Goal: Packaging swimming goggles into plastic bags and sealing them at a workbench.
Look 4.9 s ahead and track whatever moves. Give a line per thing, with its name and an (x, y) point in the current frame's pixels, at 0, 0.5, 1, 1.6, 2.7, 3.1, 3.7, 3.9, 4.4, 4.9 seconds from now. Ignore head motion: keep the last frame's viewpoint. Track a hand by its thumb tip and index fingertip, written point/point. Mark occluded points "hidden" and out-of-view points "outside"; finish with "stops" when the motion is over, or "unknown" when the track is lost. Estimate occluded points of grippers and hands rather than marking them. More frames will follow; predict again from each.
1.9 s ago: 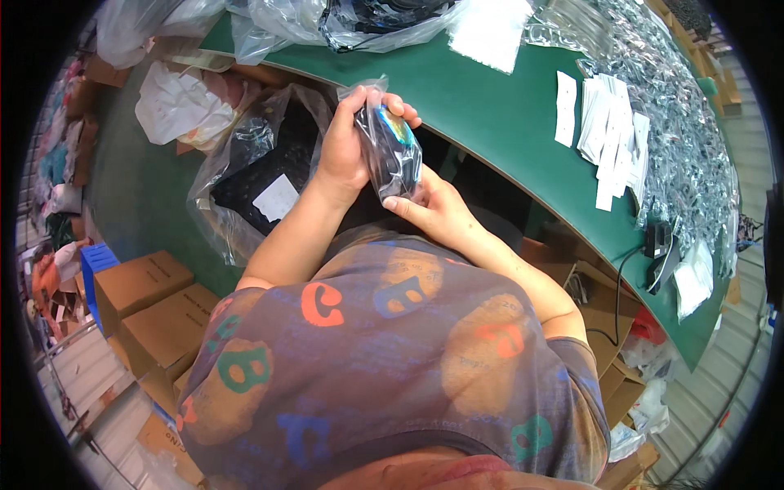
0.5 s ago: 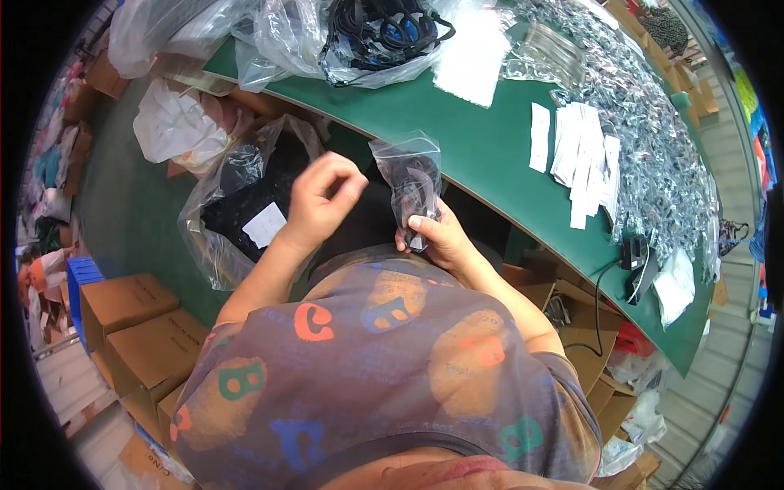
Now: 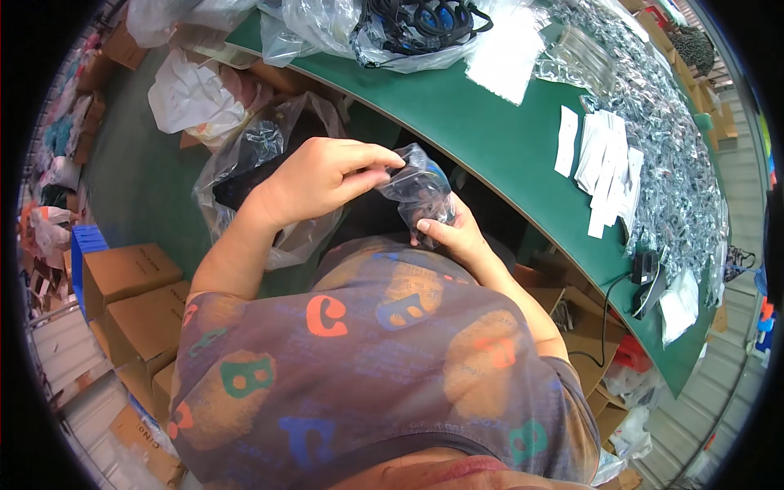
swimming goggles with mirrored lenses: (424, 200) (409, 205) (402, 215) (408, 190) (398, 182) (396, 182) (408, 180) (406, 180) (407, 184) (386, 166)
clear plastic zip bag: (419, 194) (410, 205) (411, 219) (416, 192) (401, 181) (402, 181) (421, 180) (425, 179) (435, 184) hidden
left hand: (380, 174)/(397, 154) (377, 205)/(400, 163) (389, 219)/(399, 190) (391, 198)/(388, 175) (378, 185)/(376, 178) (379, 186)/(378, 180) (389, 183)/(392, 183) (391, 181)/(392, 180) (398, 192)/(399, 176) (370, 172)/(368, 161)
right hand: (420, 224)/(416, 195) (412, 236)/(401, 213) (414, 238)/(405, 223) (440, 204)/(442, 179) (445, 195)/(439, 199) (426, 197)/(423, 206) (466, 190)/(464, 204) (469, 193)/(465, 199) (481, 196)/(478, 202) (575, 233)/(567, 224)

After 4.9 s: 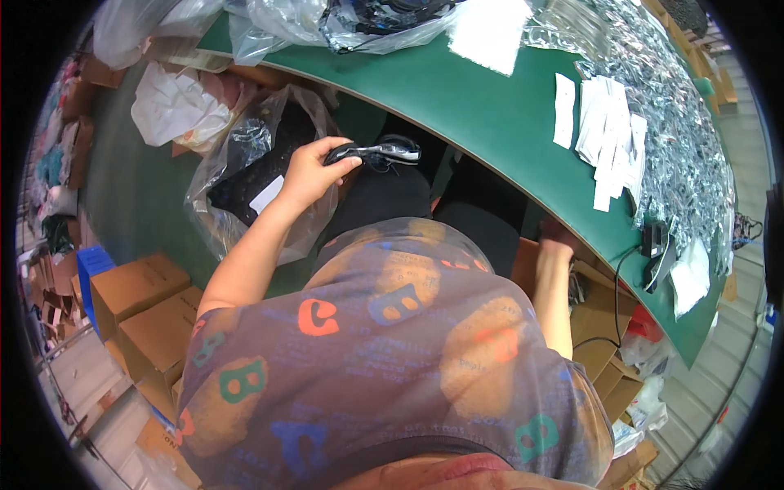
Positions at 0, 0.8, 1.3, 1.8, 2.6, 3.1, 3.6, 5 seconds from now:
swimming goggles with mirrored lenses: (374, 153) (401, 177) (388, 189) (414, 167) (561, 167) (571, 168) (573, 168) (507, 131)
clear plastic zip bag: hidden hidden hidden hidden hidden (514, 51) (476, 107) (473, 118)
left hand: (357, 161)/(354, 150) (390, 196)/(385, 177) (335, 172)/(385, 146) (418, 148)/(431, 148) (465, 21)/(463, 15) (497, 116)/(517, 88) (433, 140)/(443, 137) (447, 121)/(445, 114)
right hand: (580, 206)/(571, 196) (407, 154)/(383, 174) (385, 197)/(370, 206) (402, 187)/(402, 187) (560, 174)/(541, 156) (575, 175)/(549, 151) (577, 174)/(552, 151) (481, 152)/(504, 127)

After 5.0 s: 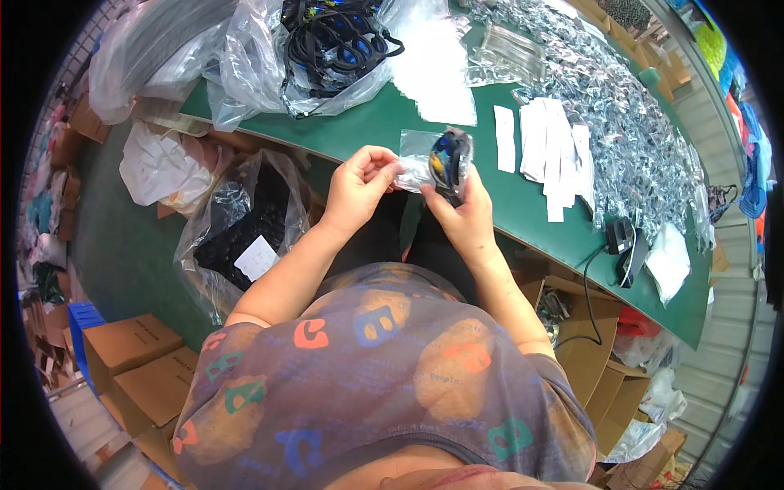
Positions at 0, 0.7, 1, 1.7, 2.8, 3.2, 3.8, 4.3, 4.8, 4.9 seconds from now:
swimming goggles with mirrored lenses: (450, 167) (441, 210) (429, 185) (407, 171) (385, 188) (365, 182) (361, 175) (380, 183) (404, 253) (410, 247)
clear plastic zip bag: (419, 160) (423, 158) (426, 164) (385, 143) (368, 157) (360, 158) (362, 176) (382, 190) (401, 254) (402, 245)
left hand: (398, 167)/(395, 161) (417, 196)/(422, 193) (411, 201)/(414, 197) (395, 131)/(412, 141) (368, 162)/(398, 181) (352, 201)/(348, 199) (379, 221)/(365, 208) (384, 229)/(372, 226) (393, 238)/(384, 233) (383, 224)/(374, 219)
right hand: (429, 189)/(447, 163) (445, 185)/(425, 195) (418, 205)/(415, 183) (424, 224)/(428, 186) (395, 233)/(394, 192) (379, 227)/(379, 201) (392, 194)/(394, 204) (411, 245)/(425, 247) (398, 287)/(399, 229) (397, 280)/(401, 228)

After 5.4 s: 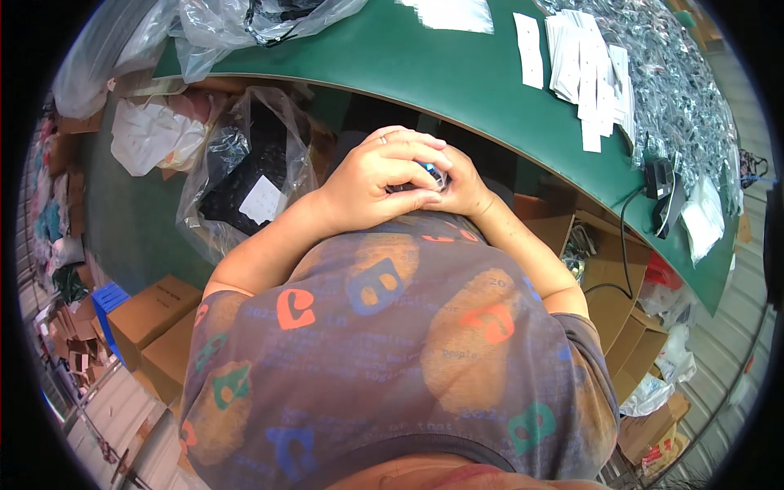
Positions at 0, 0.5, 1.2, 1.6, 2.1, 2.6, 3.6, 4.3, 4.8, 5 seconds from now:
swimming goggles with mirrored lenses: (426, 175) (434, 181) (452, 183) (452, 183) (450, 183) (450, 184) (450, 183) (446, 177) (441, 173) (438, 180)
clear plastic zip bag: (430, 178) (438, 182) (454, 177) (455, 177) (454, 175) (453, 177) (452, 178) (444, 168) (440, 167) (437, 175)
left hand: (426, 200)/(428, 190) (421, 194)/(427, 187) (456, 178)/(453, 173) (445, 179)/(438, 172) (443, 178)/(435, 174) (441, 176)/(432, 173) (443, 171)/(436, 172) (445, 185)/(449, 156) (450, 188)/(449, 166) (448, 195)/(444, 173)
right hand: (409, 204)/(410, 153) (415, 208)/(417, 159) (471, 173)/(470, 168) (478, 168)/(475, 164) (480, 174)/(476, 168) (475, 174)/(474, 172) (469, 172)/(468, 168) (465, 169)/(461, 167) (460, 170)/(461, 169) (456, 173)/(457, 172)

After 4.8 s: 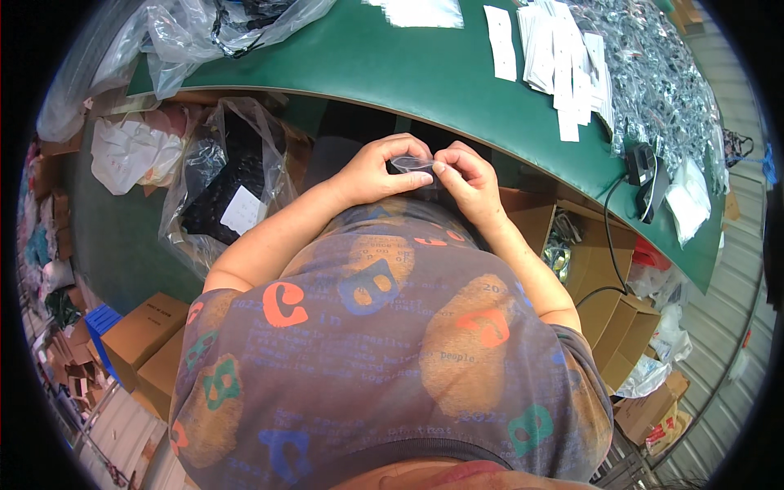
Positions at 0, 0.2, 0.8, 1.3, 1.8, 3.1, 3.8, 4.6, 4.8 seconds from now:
left hand: (425, 188)/(423, 165) (424, 194)/(419, 173) (417, 174)/(423, 145) (421, 179)/(424, 145) (422, 179)/(425, 144) (425, 186)/(429, 146) (425, 191)/(433, 146) (432, 191)/(436, 150) (432, 188)/(436, 146)
right hand: (434, 169)/(435, 167) (430, 172)/(432, 170) (443, 171)/(446, 158) (449, 161)/(444, 154) (442, 164)/(440, 158) (422, 174)/(423, 152) (425, 173)/(421, 162) (411, 175)/(415, 172) (410, 172)/(414, 170)

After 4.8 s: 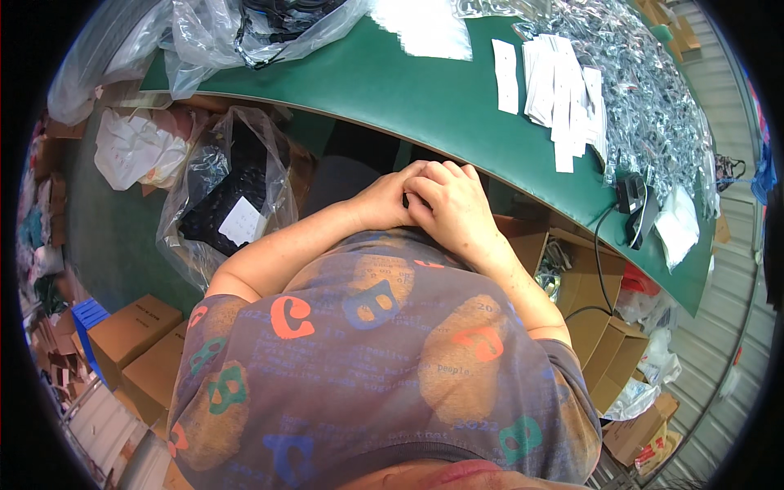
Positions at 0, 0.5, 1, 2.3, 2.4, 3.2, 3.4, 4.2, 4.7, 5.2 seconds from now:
clear plastic zip bag: hidden hidden hidden hidden (383, 184) (393, 189) (396, 190) (398, 171) stops
left hand: (433, 213)/(439, 173) (422, 218)/(432, 172) (399, 213)/(401, 166) (379, 185)/(384, 179) (378, 185)/(383, 181) (385, 187)/(386, 183) (385, 186)/(387, 183) (387, 178)/(388, 169) (390, 177)/(392, 176) (393, 179)/(396, 177)
right hand: (414, 197)/(418, 195) (416, 198)/(414, 190) (407, 197)/(405, 188) (390, 191)/(388, 178) (391, 190)/(390, 177) (399, 191)/(405, 189) (407, 196)/(415, 196) (404, 187)/(404, 183) (404, 187)/(404, 182) (409, 189)/(413, 189)

